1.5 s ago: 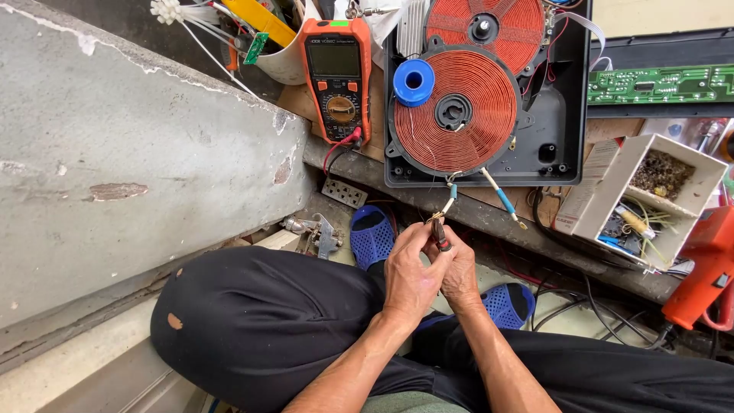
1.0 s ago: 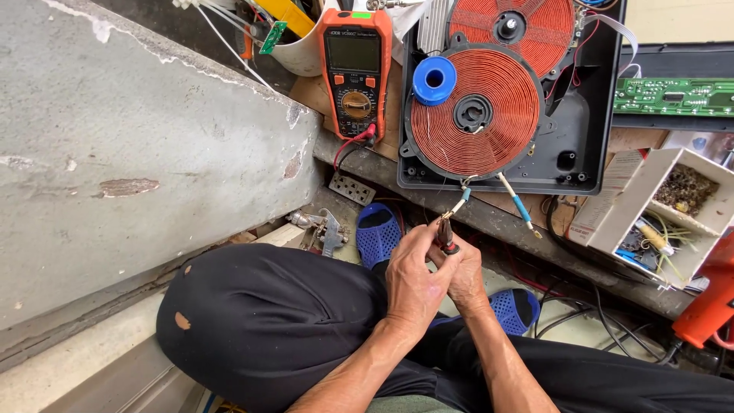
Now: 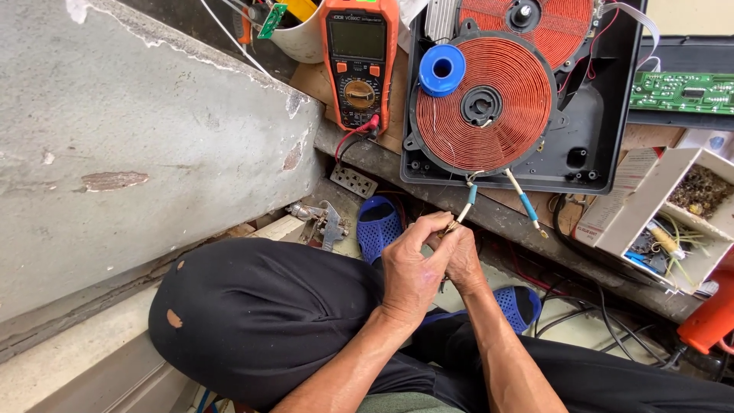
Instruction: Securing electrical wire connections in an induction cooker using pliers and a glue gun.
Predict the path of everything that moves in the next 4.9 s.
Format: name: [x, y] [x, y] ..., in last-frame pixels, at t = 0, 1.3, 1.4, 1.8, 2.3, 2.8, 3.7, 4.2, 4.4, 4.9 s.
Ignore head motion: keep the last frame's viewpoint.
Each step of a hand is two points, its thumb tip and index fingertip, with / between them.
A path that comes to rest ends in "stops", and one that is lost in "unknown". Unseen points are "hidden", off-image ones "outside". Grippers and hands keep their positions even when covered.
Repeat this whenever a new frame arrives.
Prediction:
red-handled needle-nose pliers: [447, 239] [456, 248] [458, 250] [459, 255] stops
left hand: [461, 232]/[453, 220] [424, 223]/[429, 212] [424, 224]/[430, 212] [427, 223]/[428, 216] stops
right hand: [423, 241]/[429, 248] [434, 260]/[453, 281] [437, 263]/[454, 284] [441, 271]/[457, 292] stops

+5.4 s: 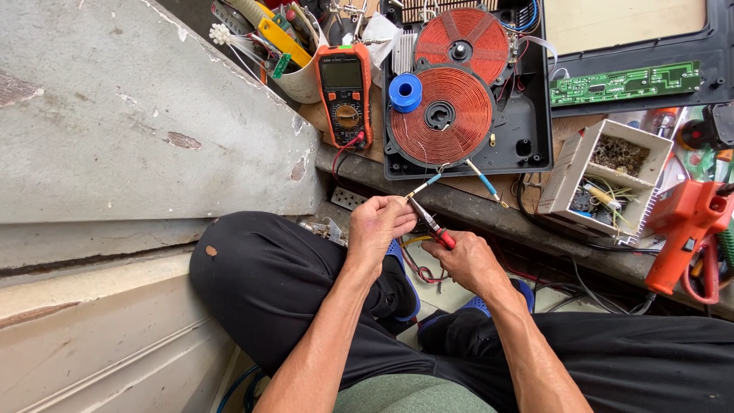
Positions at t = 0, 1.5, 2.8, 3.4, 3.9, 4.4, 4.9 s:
right hand: [426, 249]/[443, 264] [420, 245]/[432, 259] [426, 249]/[428, 257] [426, 246]/[426, 247] [428, 247]/[427, 250] stops

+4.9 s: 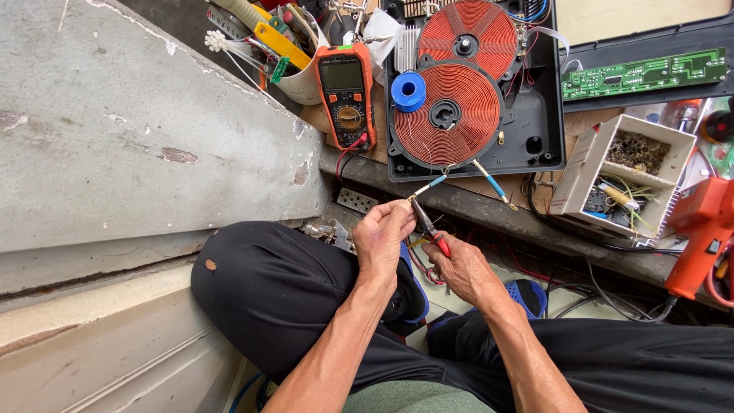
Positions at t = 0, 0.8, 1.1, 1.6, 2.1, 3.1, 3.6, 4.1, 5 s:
red-handled needle-nose pliers: [436, 236] [479, 226] [472, 189] [468, 187] [468, 190] [453, 193] stops
right hand: [424, 249]/[427, 257] [445, 224]/[444, 244] [446, 180]/[441, 188] [435, 183]/[442, 185] [429, 189]/[443, 185] [415, 194]/[427, 190] stops

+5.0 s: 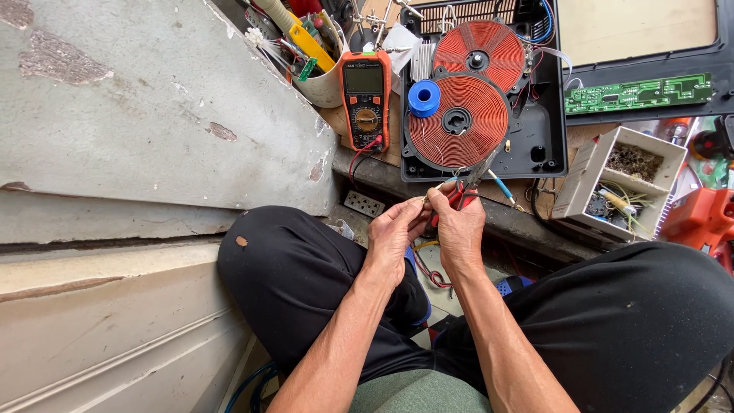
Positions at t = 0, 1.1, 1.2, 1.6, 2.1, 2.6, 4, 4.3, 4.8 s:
red-handled needle-nose pliers: [464, 190] [463, 192] [464, 191] [467, 192] [451, 237] [448, 233] stops
right hand: [431, 192]/[442, 189] [426, 193]/[437, 192] [426, 192]/[437, 192] [444, 186]/[444, 187] [442, 246]/[447, 239] [437, 241]/[438, 222] [429, 238]/[430, 223] [418, 240]/[430, 247] [426, 234]/[436, 246]

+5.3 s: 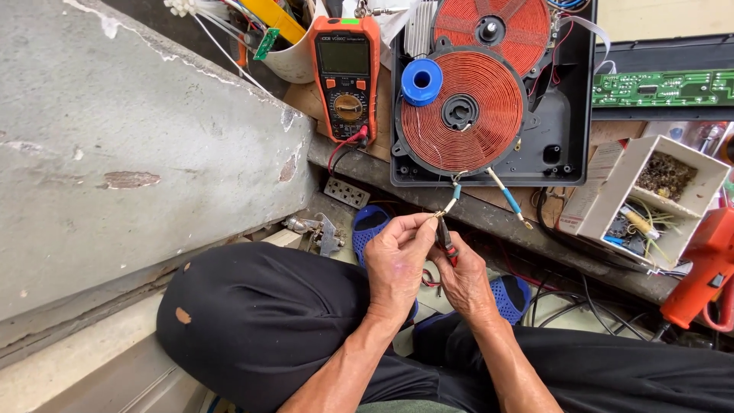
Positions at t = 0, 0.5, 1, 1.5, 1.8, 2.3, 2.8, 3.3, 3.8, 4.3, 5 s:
red-handled needle-nose pliers: [447, 245] [460, 248] [481, 246] [488, 260] [481, 256] [478, 252] [449, 252] [447, 255] [450, 259] [447, 257] [453, 264]
white coil lead wire with blue sleeve: [453, 200] [463, 194] [478, 193] [485, 199] [480, 198] [474, 199] [453, 203] [453, 206] [460, 211] stops
left hand: [434, 226]/[432, 216] [450, 230]/[447, 221] [482, 238]/[475, 222] [493, 217]/[496, 229] [488, 219]/[488, 231] [462, 211]/[476, 213] [430, 231]/[427, 212] [427, 227]/[425, 217] [428, 232]/[429, 222] [428, 233]/[433, 222] [431, 234]/[436, 226]
right hand: [427, 248]/[431, 250] [437, 253]/[440, 255] [450, 262]/[449, 267] [454, 260]/[460, 279] [453, 258]/[458, 272] [449, 249]/[454, 263] [425, 256]/[438, 280] [427, 260]/[436, 284] [431, 265]/[440, 286] [434, 266]/[439, 282] [435, 270]/[445, 291]

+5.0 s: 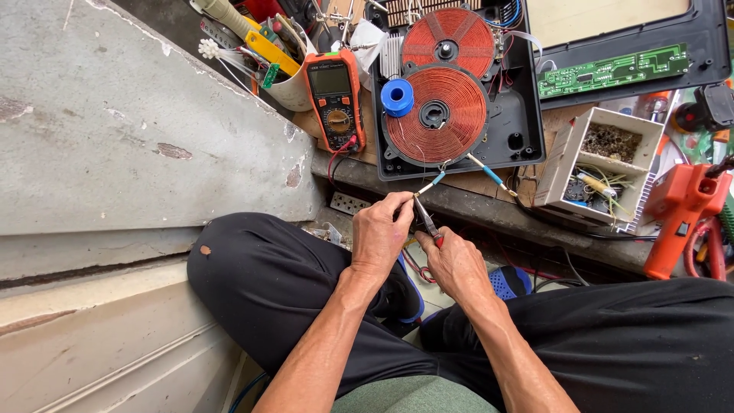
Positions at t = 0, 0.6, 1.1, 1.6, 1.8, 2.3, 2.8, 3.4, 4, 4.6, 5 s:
red-handled needle-nose pliers: [432, 231] [432, 231] [431, 230] [438, 226] [436, 225] [432, 224] [425, 219] [429, 209] [431, 214] [414, 218] [410, 215]
orange glue gun: [685, 210] [685, 210] [685, 210] [685, 210] [685, 210] [685, 210] [685, 210] [685, 210] [685, 210] [691, 205] outside
left hand: [409, 204]/[412, 197] [408, 204]/[411, 197] [409, 206]/[411, 198] [418, 287]/[401, 250] [448, 284]/[427, 247] [449, 276]/[416, 227] [448, 274]/[415, 234] [446, 259]/[429, 248] [453, 225]/[426, 214] [434, 227]/[410, 216] [431, 221]/[405, 211]
right hand: [416, 236]/[431, 258] [412, 236]/[429, 259] [408, 242]/[425, 253] [414, 227]/[423, 253] [414, 224]/[421, 248] [410, 223]/[417, 243] [407, 213]/[428, 235] [413, 209]/[424, 228] outside [731, 209]/[667, 217] outside

